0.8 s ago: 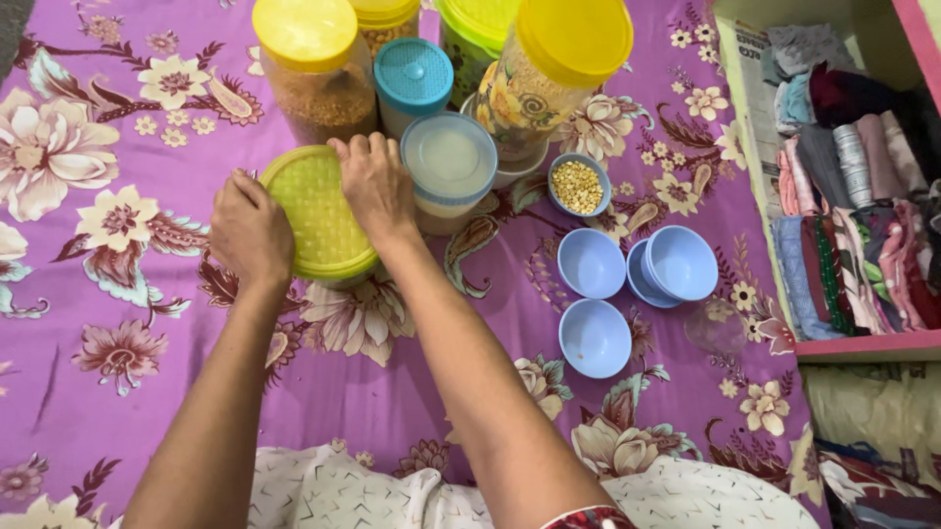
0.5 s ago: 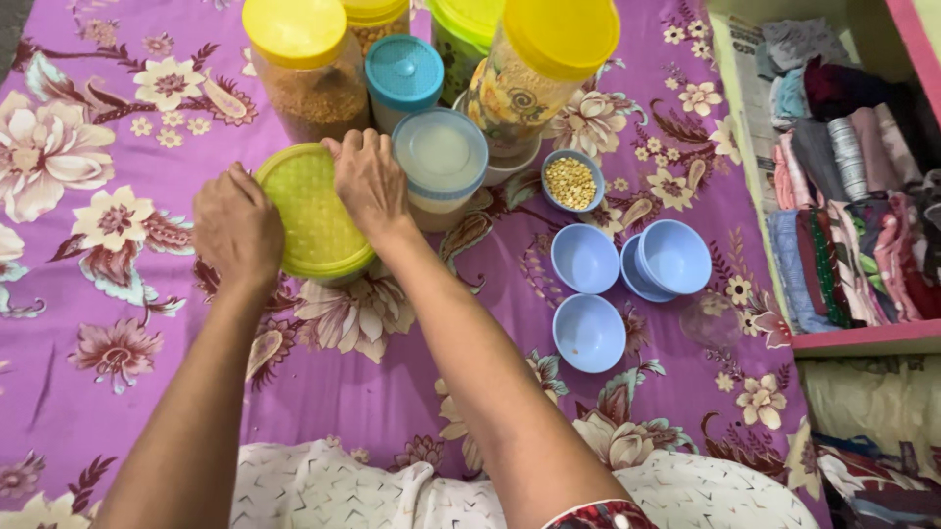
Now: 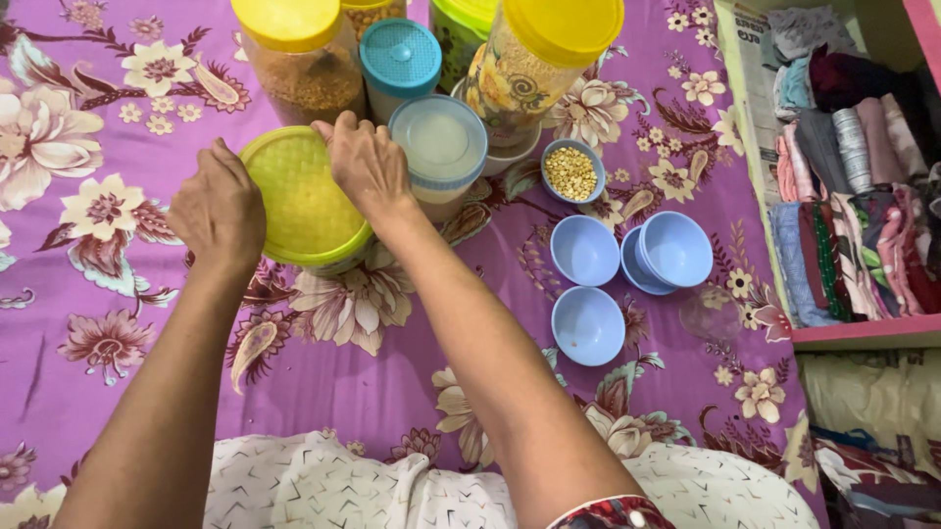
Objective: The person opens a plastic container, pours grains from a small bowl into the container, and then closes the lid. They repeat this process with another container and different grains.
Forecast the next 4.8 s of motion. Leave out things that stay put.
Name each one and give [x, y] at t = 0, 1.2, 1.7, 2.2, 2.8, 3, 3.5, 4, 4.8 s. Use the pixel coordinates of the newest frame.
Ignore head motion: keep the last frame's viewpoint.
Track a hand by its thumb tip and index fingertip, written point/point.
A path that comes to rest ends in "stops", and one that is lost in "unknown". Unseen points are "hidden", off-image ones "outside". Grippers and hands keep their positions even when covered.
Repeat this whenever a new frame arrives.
translucent yellow-green round lid: [303, 194] [417, 201] [452, 227] [462, 242] [479, 263] [462, 273] stops
left hand: [221, 141]/[225, 174] [372, 164]/[358, 179] [441, 218]/[405, 214] [452, 245]/[418, 240] [462, 296]/[447, 283] [439, 318]/[452, 307] [450, 317]/[430, 251] [459, 315]/[408, 237] [462, 312]/[410, 234]
right hand: [317, 126]/[349, 134] [437, 166]/[466, 149] [475, 206]/[500, 186] [486, 237]/[508, 216] [522, 253]/[516, 241] [522, 273]/[516, 268] [496, 296]/[487, 231] [491, 294]/[484, 216] [490, 283]/[482, 254]

